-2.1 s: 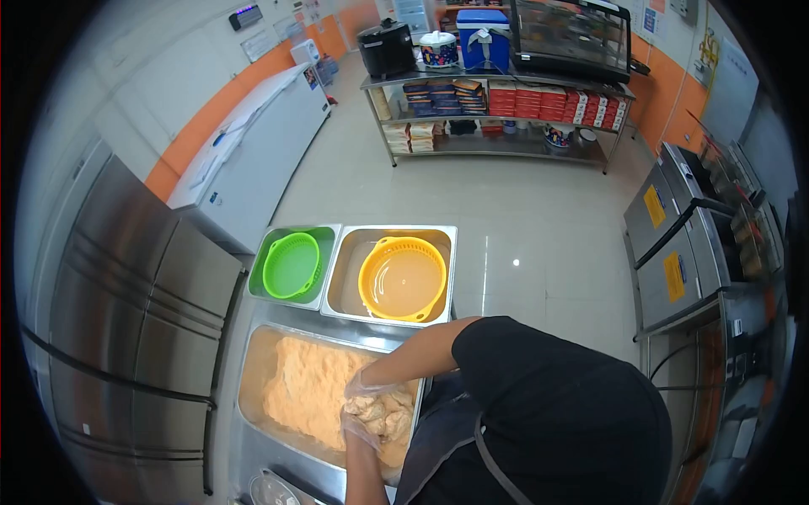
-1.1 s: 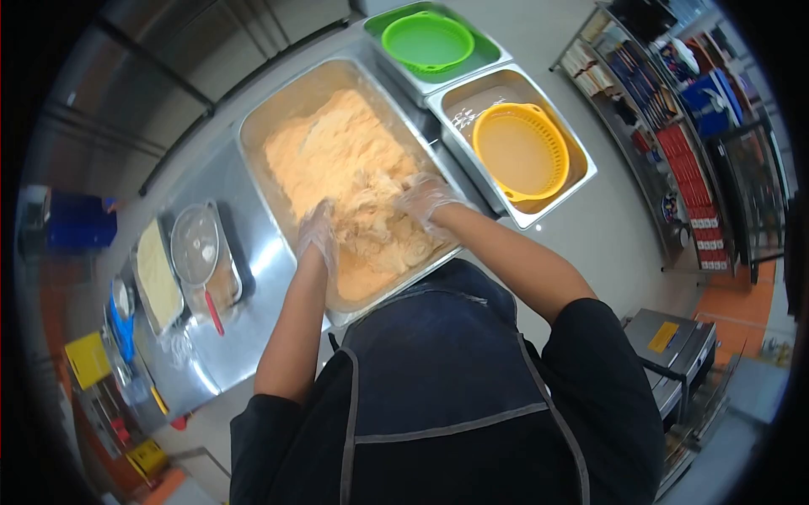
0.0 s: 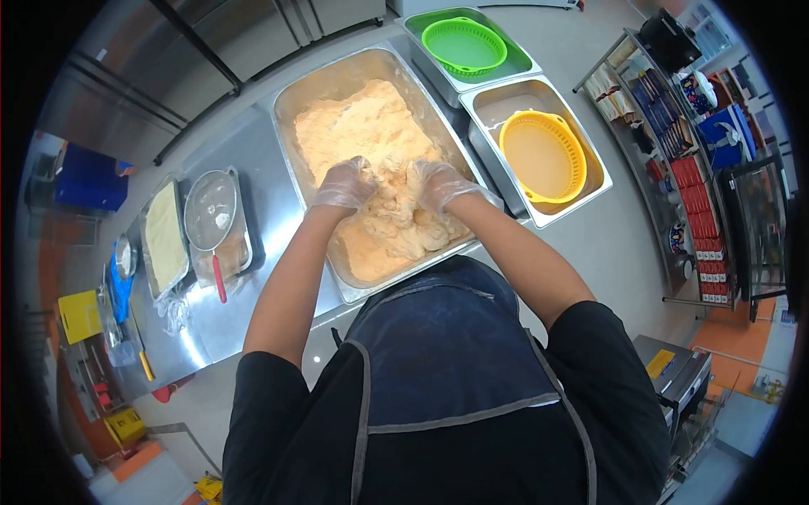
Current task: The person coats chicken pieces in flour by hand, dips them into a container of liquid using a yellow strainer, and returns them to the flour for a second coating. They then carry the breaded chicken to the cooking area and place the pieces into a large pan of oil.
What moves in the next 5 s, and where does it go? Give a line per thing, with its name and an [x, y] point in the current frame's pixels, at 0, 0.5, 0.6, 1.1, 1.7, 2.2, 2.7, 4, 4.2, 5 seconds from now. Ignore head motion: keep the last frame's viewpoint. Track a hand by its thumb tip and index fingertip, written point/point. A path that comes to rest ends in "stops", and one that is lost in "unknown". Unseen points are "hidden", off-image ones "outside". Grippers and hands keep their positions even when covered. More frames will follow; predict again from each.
floured chicken piece: [423, 174] [420, 175] [421, 170] [406, 172] [565, 137] [552, 150] hidden hidden hidden hidden
floured chicken piece: [362, 170] [350, 174] [347, 172] [337, 168] [424, 111] [534, 127] hidden hidden hidden hidden
floured chicken piece: hidden hidden hidden hidden hidden hidden [402, 163] [447, 113] [522, 124] hidden
left hand: [373, 178]/[362, 162] [358, 181]/[349, 167] [356, 180]/[349, 168] [346, 172]/[341, 167] [443, 115]/[426, 106] [541, 137]/[531, 127] [411, 174]/[405, 158] [457, 118]/[446, 100] [529, 127]/[519, 114] [410, 211]/[393, 189]
right hand: [422, 191]/[420, 179] [417, 185]/[420, 173] [413, 180]/[417, 172] [397, 178]/[411, 175] [559, 144]/[557, 138] [598, 153]/[597, 144] [454, 189]/[452, 179] [563, 143]/[564, 136] [580, 138]/[576, 137] [438, 209]/[434, 203]

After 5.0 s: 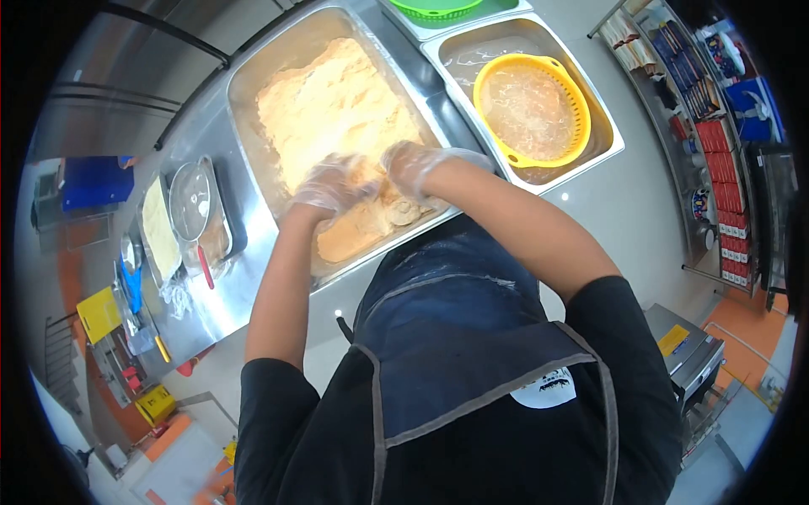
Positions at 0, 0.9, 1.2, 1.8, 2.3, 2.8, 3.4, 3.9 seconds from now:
floured chicken piece: hidden [377, 136] [376, 146] [547, 92] hidden hidden hidden hidden
floured chicken piece: hidden [297, 159] [290, 157] [452, 71] [533, 105] hidden hidden hidden
left hand: [370, 185]/[353, 161] [315, 162]/[300, 157] [301, 161]/[285, 158] [455, 71]/[430, 63] [493, 86]/[478, 79] [378, 219]/[367, 194] [367, 216]/[356, 200] [342, 195]/[323, 186]
right hand: [401, 181]/[398, 172] [370, 154]/[379, 135] [375, 158]/[380, 138] [555, 97]/[558, 86] [602, 100]/[597, 91] [421, 201]/[420, 190] [406, 190]/[405, 181] [384, 188]/[392, 184]

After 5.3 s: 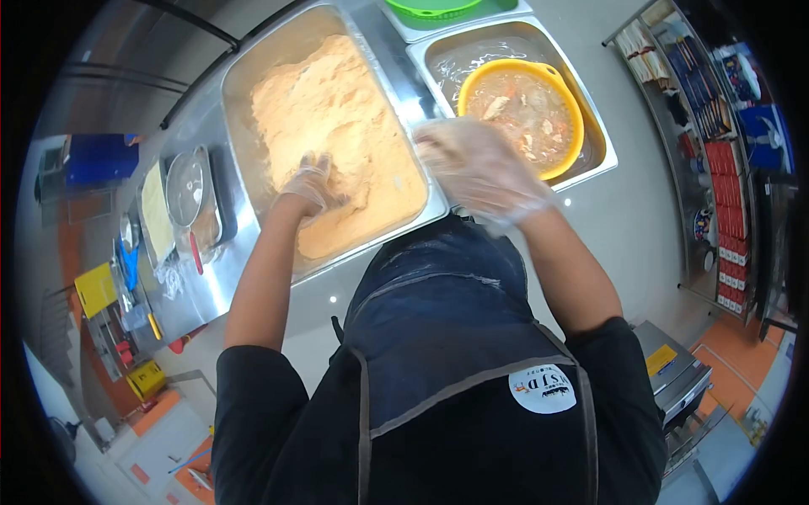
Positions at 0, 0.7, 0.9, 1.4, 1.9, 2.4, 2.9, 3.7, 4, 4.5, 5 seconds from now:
floured chicken piece: hidden hidden hidden [367, 168] [369, 160] [536, 88] stops
floured chicken piece: hidden hidden hidden [293, 155] [299, 160] [420, 97] [492, 132] stops
floured chicken piece: hidden hidden hidden hidden hidden hidden hidden [341, 180] [335, 183] [335, 169] [381, 155]
left hand: [344, 190]/[327, 158] [340, 170]/[325, 155] [333, 172]/[321, 157] [303, 164]/[286, 156] [296, 160]/[279, 156] [430, 86]/[394, 72] [465, 116]/[459, 97] [320, 201]/[328, 178] [315, 200]/[325, 175] [317, 194]/[320, 167] [316, 198]/[307, 167]
right hand: [436, 151]/[430, 139] [367, 210]/[372, 193] [354, 212]/[359, 191] [346, 198]/[364, 185] [353, 175]/[361, 159] [542, 87]/[539, 74] [597, 113]/[596, 102] [332, 205]/[344, 180] [313, 202]/[329, 187] [313, 196]/[330, 172] [363, 169]/[372, 154]

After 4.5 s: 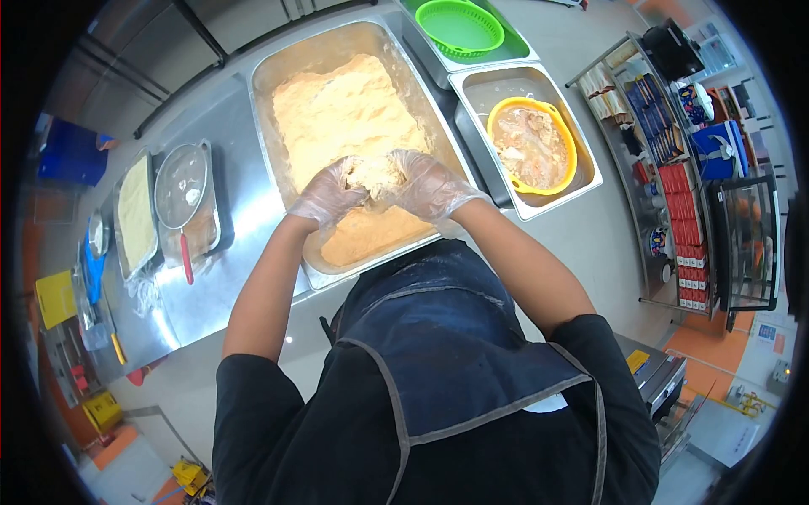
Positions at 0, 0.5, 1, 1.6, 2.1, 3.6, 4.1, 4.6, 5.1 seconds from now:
floured chicken piece: [375, 174] [411, 169] [444, 138] [512, 119] [512, 119] hidden hidden hidden hidden
left hand: [368, 192]/[367, 169] [361, 198]/[349, 168] [376, 189]/[364, 167] [508, 160]/[502, 156] [515, 157]/[508, 153] [534, 189]/[513, 191] [500, 138]/[484, 134] [523, 120]/[501, 111] [522, 119]/[504, 109]
right hand: [375, 189]/[384, 172] [405, 176]/[412, 164] [463, 135]/[469, 116] [570, 116]/[569, 112] [555, 109]/[549, 106] [547, 97]/[552, 96] [578, 147]/[581, 147] [587, 165]/[587, 164] [607, 162]/[605, 170]

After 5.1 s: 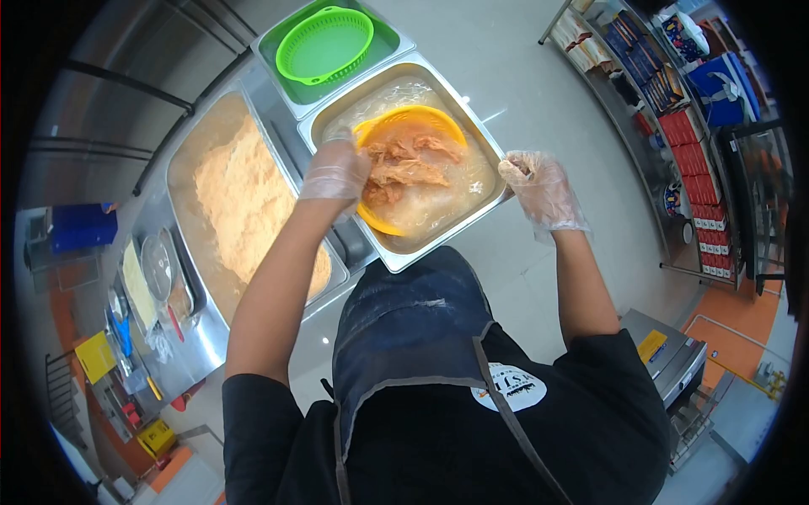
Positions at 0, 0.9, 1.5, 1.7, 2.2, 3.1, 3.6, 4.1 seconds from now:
left hand: [365, 154]/[349, 146] [344, 184]/[333, 172] [345, 190]/[336, 175] [348, 189]/[340, 175] [345, 190]/[335, 172] stops
right hand: [509, 167]/[513, 176] [478, 174]/[478, 167] [482, 182]/[480, 169] [479, 182]/[483, 168] [485, 178]/[484, 167] [483, 182]/[481, 168] [484, 176]/[479, 162] [482, 173]/[479, 162]

